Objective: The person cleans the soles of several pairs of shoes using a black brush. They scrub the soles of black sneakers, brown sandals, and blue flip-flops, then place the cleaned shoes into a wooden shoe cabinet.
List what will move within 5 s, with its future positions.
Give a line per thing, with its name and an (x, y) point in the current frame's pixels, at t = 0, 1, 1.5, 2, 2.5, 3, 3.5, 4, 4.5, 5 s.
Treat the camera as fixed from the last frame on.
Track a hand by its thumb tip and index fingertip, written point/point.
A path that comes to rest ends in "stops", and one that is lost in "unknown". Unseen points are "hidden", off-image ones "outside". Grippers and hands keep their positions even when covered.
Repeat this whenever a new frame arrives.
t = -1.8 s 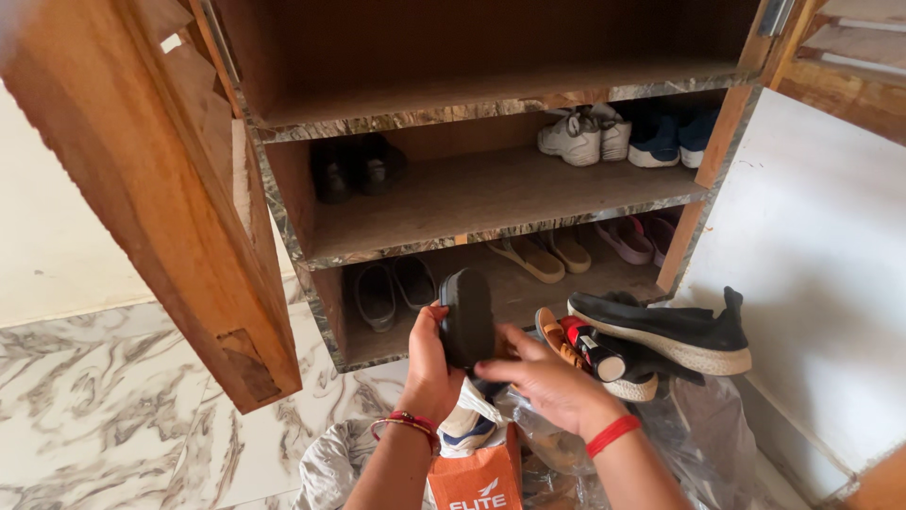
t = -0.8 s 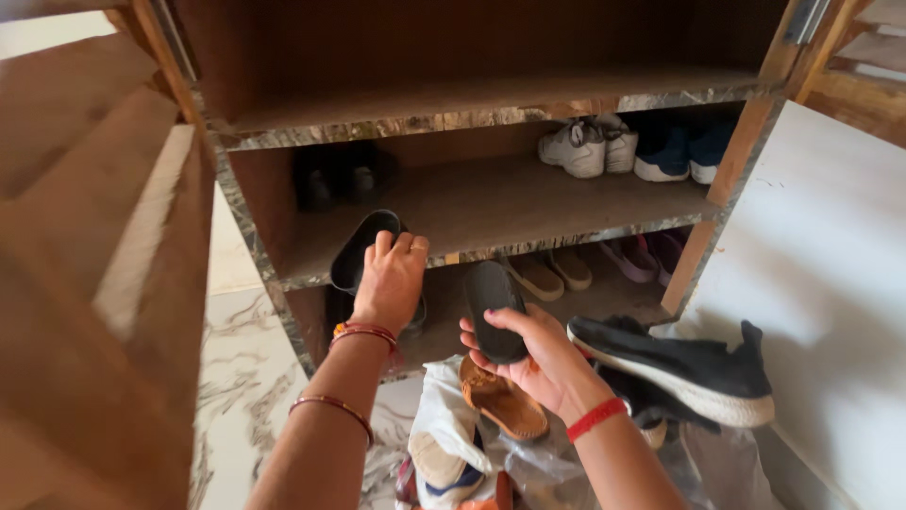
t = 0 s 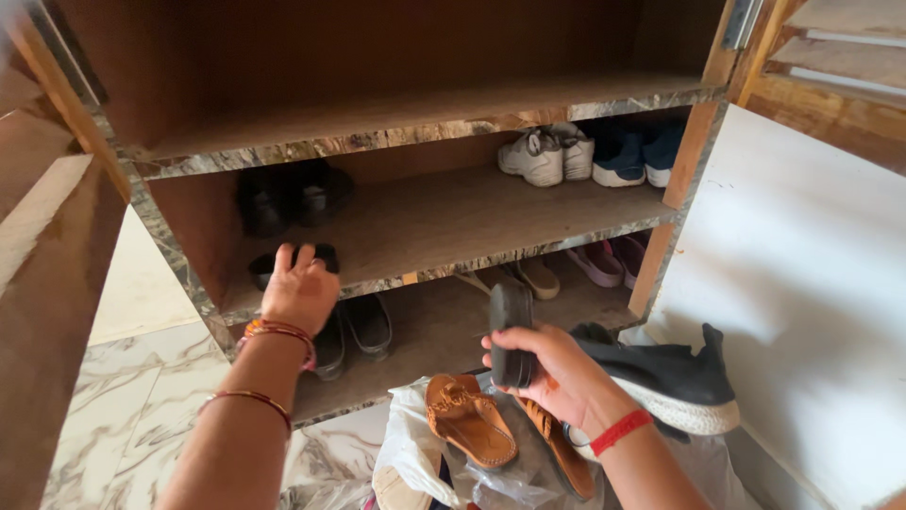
black shoe brush: (511, 331) (689, 326) (720, 317) (735, 336) (564, 371) (573, 237) (537, 154) (557, 120) (530, 134) (587, 176)
black sneaker with cream sole: (662, 380) (634, 382) (631, 374) (595, 350) (563, 317) (585, 300) (563, 211) (550, 157) (519, 258) (637, 229)
left hand: (318, 292)/(320, 288) (573, 381)/(569, 373) (618, 344)/(655, 405) (596, 375)/(586, 369) (529, 378)/(541, 373) (525, 321)/(544, 326) (481, 250)/(511, 264) (476, 206)/(530, 219) (430, 342)/(474, 344) (491, 291)/(545, 306)
right hand: (502, 335)/(496, 333) (674, 343)/(673, 351) (716, 308)/(702, 304) (706, 342)/(705, 324) (557, 381)/(543, 323) (577, 255)/(561, 212) (542, 171)/(520, 136) (573, 142)/(522, 119) (535, 172)/(511, 118) (617, 219)/(560, 161)

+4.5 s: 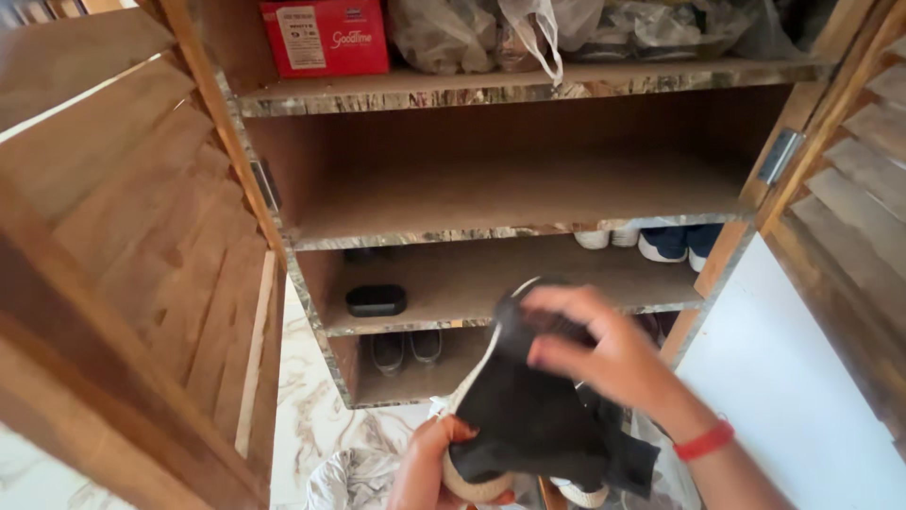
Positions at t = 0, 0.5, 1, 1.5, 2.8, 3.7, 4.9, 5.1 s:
black shoe brush: (545, 326) (570, 373) (611, 325) (655, 301) (582, 381) (560, 482) (582, 375) (553, 433)
black sneaker with cream sole: (524, 401) (563, 431) (547, 418) (537, 430) (544, 415) (491, 425) (482, 412) (482, 404)
left hand: (464, 430)/(492, 427) (499, 433)/(533, 435) (474, 451)/(495, 439) (461, 472)/(476, 452) outside/(491, 426) (439, 419)/(448, 410) (415, 391)/(432, 383) (429, 380)/(445, 371)
right hand: (541, 357)/(537, 308) (579, 408)/(558, 356) (598, 365)/(585, 314) (625, 309)/(659, 267) (602, 400)/(593, 370) outside/(520, 468) (574, 420)/(580, 337) (570, 488)/(538, 401)

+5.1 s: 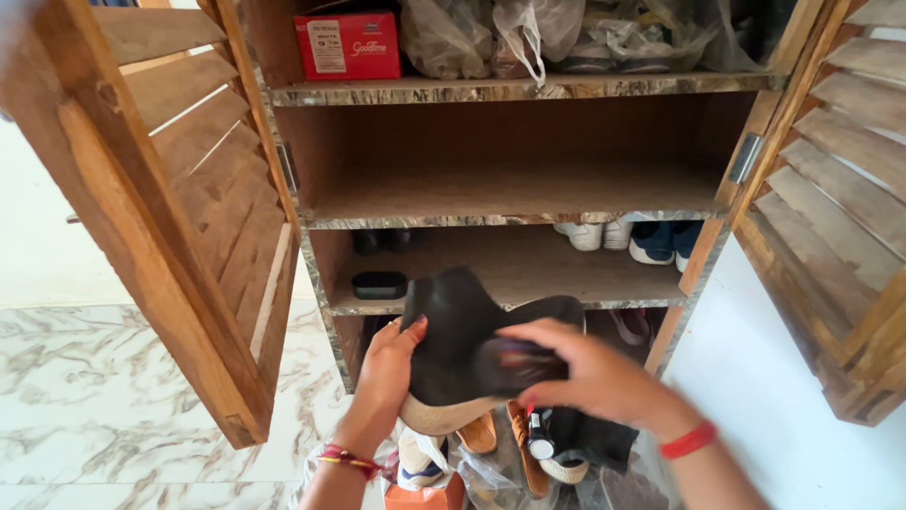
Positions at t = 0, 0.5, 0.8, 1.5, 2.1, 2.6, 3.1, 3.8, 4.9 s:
black shoe brush: (520, 364) (547, 347) (528, 342) (533, 360) (553, 337) (600, 304) (637, 285) (560, 285) (518, 360)
black sneaker with cream sole: (464, 347) (481, 363) (484, 373) (510, 420) (505, 383) (510, 374) (500, 367) (513, 371) (475, 342)
left hand: (420, 322)/(435, 321) (439, 323)/(454, 330) (461, 327)/(470, 333) (485, 344)/(502, 345) (492, 355)/(459, 301) (445, 313)/(451, 294) (436, 300)/(438, 284) (466, 349)/(463, 287) (397, 271)/(414, 267)
right hand: (529, 404)/(509, 341) (542, 381)/(540, 323) (536, 373)/(533, 308) (544, 354)/(520, 331) (561, 317)/(557, 312) (585, 308)/(611, 269) (638, 286)/(663, 248) (551, 306)/(560, 258) (506, 396)/(524, 327)

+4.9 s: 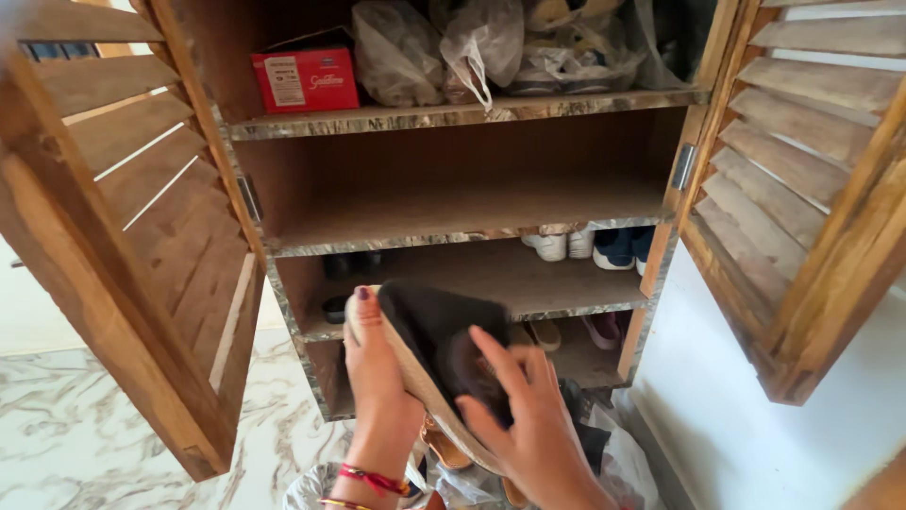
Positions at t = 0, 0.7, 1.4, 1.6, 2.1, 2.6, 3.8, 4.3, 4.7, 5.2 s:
black shoe brush: (478, 373) (535, 417) (554, 384) (563, 388) (593, 376) (604, 363) (563, 344) (602, 340) (565, 333) (602, 314)
black sneaker with cream sole: (439, 358) (458, 383) (464, 373) (462, 374) (443, 358) (433, 355) (449, 349) (450, 358) (476, 349) (546, 288)
left hand: (359, 295)/(378, 290) (348, 303)/(387, 295) (412, 340)/(419, 335) (410, 351)/(410, 338) (389, 347)/(378, 331) (387, 349)/(374, 332) (386, 364)/(363, 368) (404, 357)/(356, 353) (437, 334)/(398, 298) (519, 299)/(558, 261)
right hand: (469, 409)/(482, 340) (535, 397)/(526, 388) (538, 412)/(551, 358) (559, 384)/(558, 348) (575, 394)/(575, 346) (576, 371)/(584, 333) (549, 361)/(564, 320) (579, 345)/(608, 309) (552, 349)/(575, 299) (622, 294)/(587, 267)

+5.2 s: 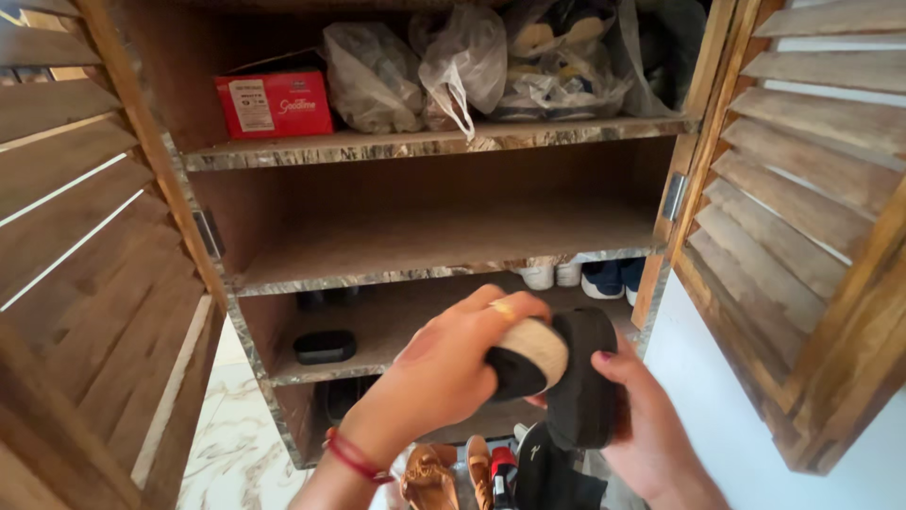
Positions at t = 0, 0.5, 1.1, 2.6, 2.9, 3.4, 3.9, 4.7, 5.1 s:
black shoe brush: (583, 378) (542, 370) (524, 337) (494, 258) (492, 260) (512, 276) (528, 299) (575, 487) outside
black sneaker with cream sole: (520, 357) (505, 284) (498, 245) (452, 243) (457, 222) (463, 231) stops
left hand: (490, 365)/(533, 322) (524, 299)/(558, 250) (556, 302)/(528, 244) (469, 243)/(420, 247) (459, 244)/(465, 208) (497, 258)/(497, 238) (505, 284)/(501, 254) (545, 492)/(533, 467) outside/(533, 500)
right hand: (604, 357)/(565, 322) (571, 332)/(545, 307) (559, 294)/(522, 271) (481, 237)/(483, 231) (481, 241)/(483, 238) (518, 252)/(512, 255) (527, 270)/(516, 275) (565, 450)/(560, 459) (568, 480)/(562, 482)

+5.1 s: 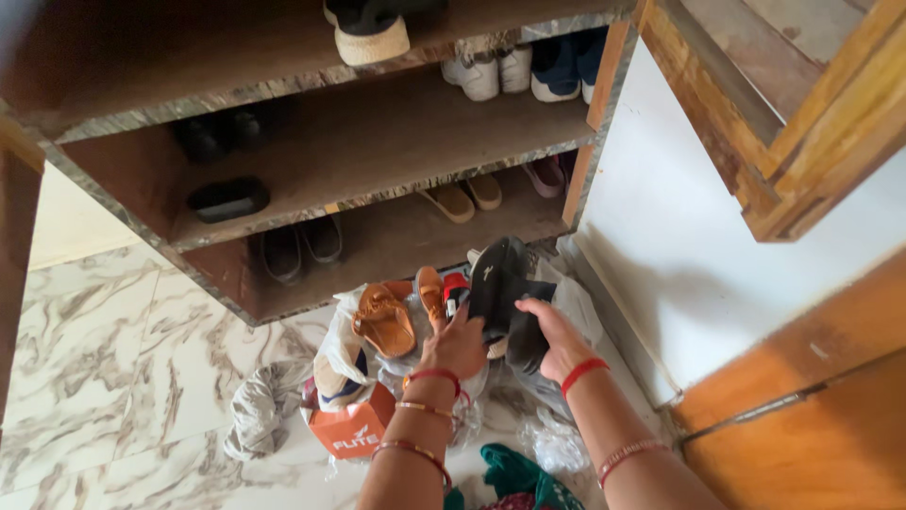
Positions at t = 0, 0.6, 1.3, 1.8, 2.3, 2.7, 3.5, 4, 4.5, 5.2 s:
black shoe brush: (527, 340) (526, 294) (524, 346) (587, 315) (325, 249) (305, 249) (532, 136) (517, 135) (576, 176) (564, 207)
black sneaker with cream sole: (495, 289) (493, 281) (486, 275) (420, 228) (436, 213) (432, 233) (391, 244) (401, 239) (393, 234) (412, 239)
left hand: (486, 350)/(485, 322) (475, 316)/(466, 318) (425, 285)/(456, 282) (354, 310)/(358, 288) (311, 316)/(320, 263) (284, 311)/(299, 259) (250, 298)/(288, 262) (271, 294)/(307, 265) (244, 296)/(283, 265) (232, 304)/(300, 270)
right hand: (518, 299)/(513, 302) (539, 258)/(528, 262) (536, 307)/(499, 272) (618, 267)/(579, 259) (334, 311)/(261, 250) (338, 296)/(281, 219) (506, 136)/(523, 43) (492, 142)/(506, 54) (554, 164)/(619, 109) (586, 169)/(560, 169)

